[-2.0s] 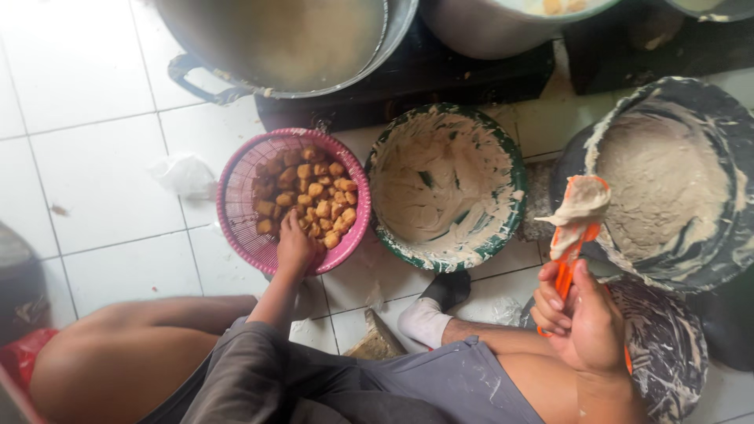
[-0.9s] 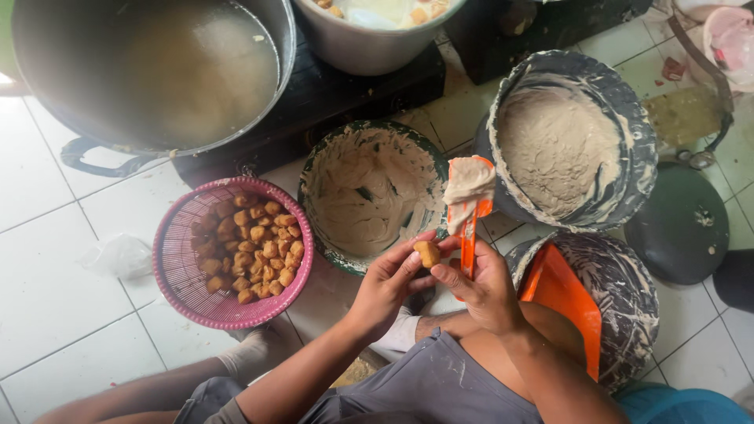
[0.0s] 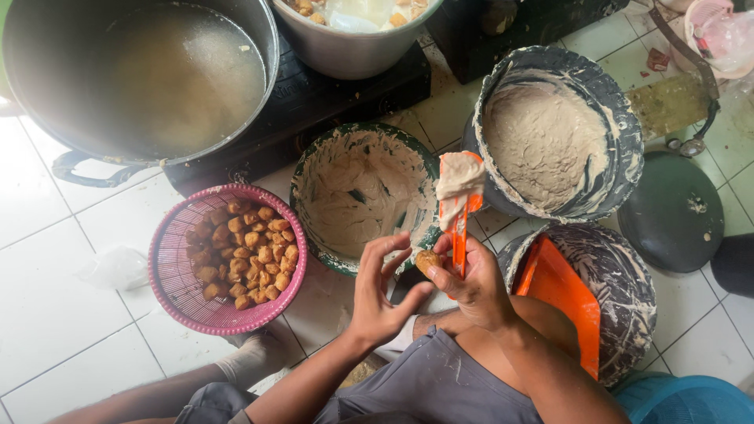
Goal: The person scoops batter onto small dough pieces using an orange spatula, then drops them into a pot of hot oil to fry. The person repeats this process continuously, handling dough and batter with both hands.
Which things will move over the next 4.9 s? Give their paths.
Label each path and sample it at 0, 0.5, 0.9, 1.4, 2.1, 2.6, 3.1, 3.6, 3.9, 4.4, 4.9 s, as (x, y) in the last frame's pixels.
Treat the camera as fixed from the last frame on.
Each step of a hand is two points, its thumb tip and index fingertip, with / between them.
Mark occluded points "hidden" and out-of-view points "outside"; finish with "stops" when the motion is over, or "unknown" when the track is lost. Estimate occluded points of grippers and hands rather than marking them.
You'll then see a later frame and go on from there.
orange spatula: (461, 208) (473, 224) (471, 235) (430, 276) (424, 301) (447, 269) (468, 236) (382, 269) (338, 301) (334, 271) (474, 293)
small golden dough piece: (428, 261) (432, 278) (431, 289) (385, 276) (361, 294) (342, 131) hidden hidden hidden hidden hidden
left hand: (422, 279)/(406, 238) (423, 290)/(430, 270) (424, 292)/(429, 289) (390, 277)/(395, 268) (374, 309)/(367, 282) (352, 160)/(343, 149) (299, 268)/(269, 241) (272, 338)/(263, 326) (276, 343)/(273, 331) (275, 346)/(269, 344) (286, 316)/(298, 322)
right hand: (430, 269)/(437, 252) (442, 280)/(445, 269) (447, 283)/(444, 279) (448, 299)/(419, 311) (442, 318)/(458, 307) (462, 289)/(467, 278) (482, 266)/(471, 270) (391, 271)/(385, 266) (340, 304)/(337, 303) (348, 285)/(336, 285) (466, 330)/(461, 325)

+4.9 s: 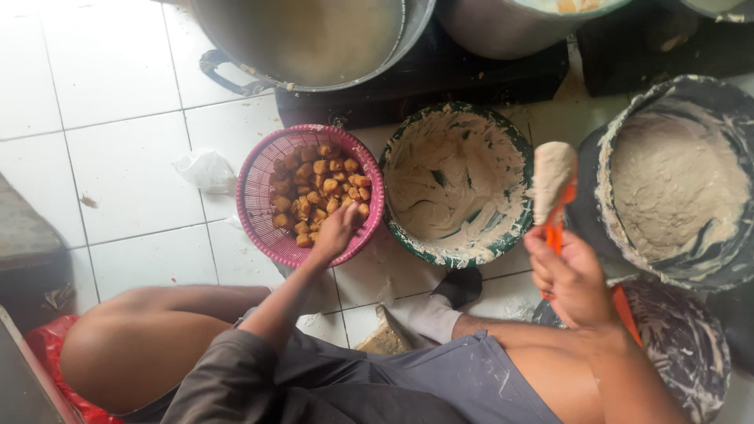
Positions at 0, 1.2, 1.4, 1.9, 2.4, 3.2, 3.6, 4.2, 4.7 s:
orange spatula: (555, 210) (536, 205) (559, 203) (532, 216) (537, 226) (636, 208) (617, 201) (571, 210) (570, 210)
small golden dough piece: hidden (500, 245) (504, 230) (496, 196) (474, 193) hidden hidden hidden hidden
small golden dough piece: hidden hidden hidden hidden hidden hidden hidden (416, 205) (526, 235)
left hand: (357, 203)/(361, 215) (490, 244)/(492, 244) (492, 220)/(500, 222) (482, 191)/(483, 192) (483, 207)/(482, 178) (408, 129)/(380, 91) (334, 226)/(330, 228) (411, 218)/(407, 184) (522, 250)/(521, 217)
right hand: (533, 241)/(529, 237) (518, 240)/(503, 243) (521, 243)/(523, 230) (546, 243)/(536, 227) (551, 254)/(566, 242) (639, 240)/(593, 237) (622, 234)/(580, 233) (549, 242)/(534, 247) (529, 251)/(522, 239)

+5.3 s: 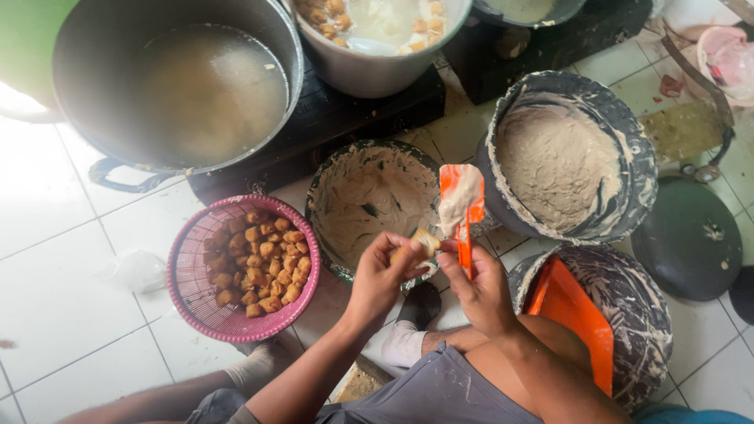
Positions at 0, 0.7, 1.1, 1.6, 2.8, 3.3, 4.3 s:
orange spatula: (462, 217) (451, 233) (468, 226) (444, 236) (416, 229) (361, 263) (435, 220)
small golden dough piece: (425, 243) (405, 241) (372, 227) (367, 231) hidden hidden hidden
left hand: (412, 245)/(412, 247) (406, 262)/(399, 219) (372, 239)/(366, 215) (369, 249)/(365, 235) (270, 292)/(260, 266) (255, 287)/(247, 275) (353, 253)/(348, 247)
right hand: (450, 259)/(438, 252) (463, 256)/(473, 242) (476, 250)/(485, 238) (464, 258)/(446, 259) (436, 232)/(432, 232) (374, 265)/(369, 265) (424, 258)/(430, 251)

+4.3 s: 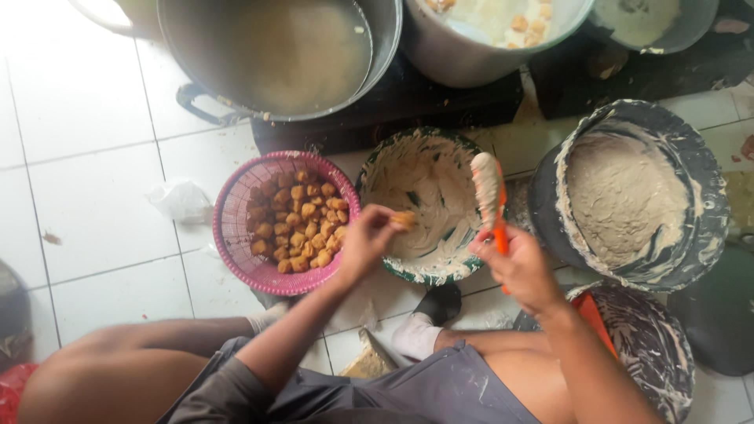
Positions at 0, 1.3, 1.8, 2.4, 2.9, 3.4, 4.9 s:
orange spatula: (495, 212) (488, 225) (503, 230) (527, 224) (530, 209) (549, 213) (466, 213)
small golden dough piece: (403, 220) (444, 211) (468, 234) (435, 189) (428, 222) hidden hidden
left hand: (397, 227)/(393, 220) (448, 209)/(447, 209) (463, 253)/(456, 196) (435, 196)/(436, 174) (434, 234)/(430, 226) (433, 116)/(419, 83) (318, 246)/(305, 253)
right hand: (474, 247)/(480, 242) (503, 249)/(471, 252) (515, 252)/(519, 235) (534, 249)/(533, 238) (541, 239)/(516, 240) (556, 235)/(525, 235) (478, 237)/(467, 233)

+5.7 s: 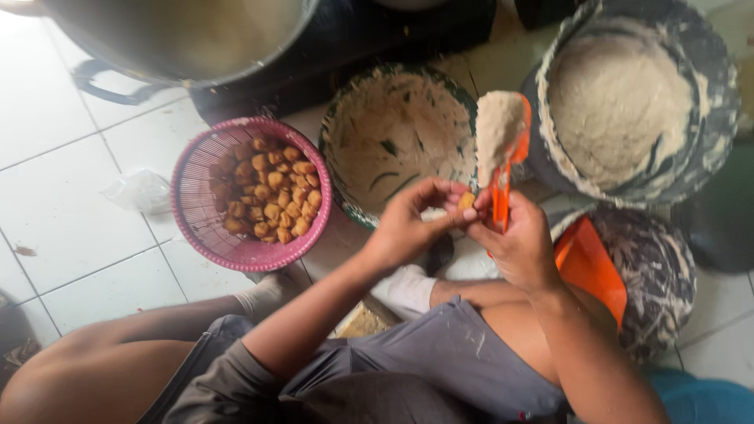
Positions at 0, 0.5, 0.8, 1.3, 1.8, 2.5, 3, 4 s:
orange spatula: (503, 159) (510, 156) (486, 180) (467, 176) (474, 175) (483, 155) (478, 163) (353, 182)
small golden dough piece: (467, 203) (465, 224) (426, 181) (421, 189) (369, 146) (375, 146) hidden hidden
left hand: (471, 215)/(469, 192) (455, 221)/(470, 207) (418, 180)/(422, 182) (423, 214)/(424, 156) (367, 154)/(367, 139) (389, 135)/(393, 141) (304, 157)/(290, 130) (266, 225)/(258, 223)
right hand: (465, 222)/(475, 206) (488, 214)/(489, 212) (484, 209)/(467, 220) (478, 195)/(485, 183) (491, 195)/(504, 182) (499, 188)/(476, 198) (488, 189)/(461, 197) (363, 197)/(358, 191)

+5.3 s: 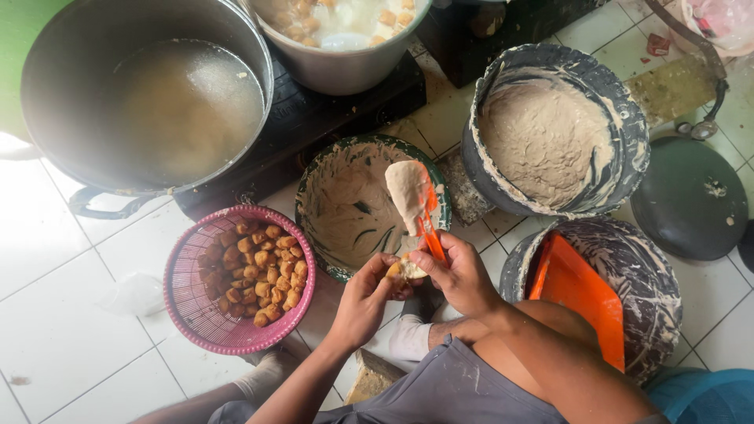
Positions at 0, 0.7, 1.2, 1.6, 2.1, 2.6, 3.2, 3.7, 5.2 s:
orange spatula: (422, 217) (402, 231) (409, 236) (382, 266) (450, 199) (456, 194) (388, 224) (334, 238) (449, 200)
small golden dough piece: (404, 270) (374, 242) (352, 238) (343, 225) (356, 255) hidden hidden hidden hidden
left hand: (402, 274)/(407, 271) (362, 238)/(369, 227) (381, 246)/(367, 216) (342, 232)/(336, 211) (373, 242)/(369, 237) (302, 204)/(284, 180) (278, 301)/(269, 300) (248, 289)/(232, 289) (396, 233)/(404, 233)
right hand: (417, 256)/(418, 255) (424, 254)/(417, 251) (438, 253)/(444, 237) (418, 277)/(424, 259) (467, 223)/(447, 233) (474, 218)/(447, 232) (396, 233)/(398, 225) (346, 249)/(338, 247) (439, 242)/(437, 240)

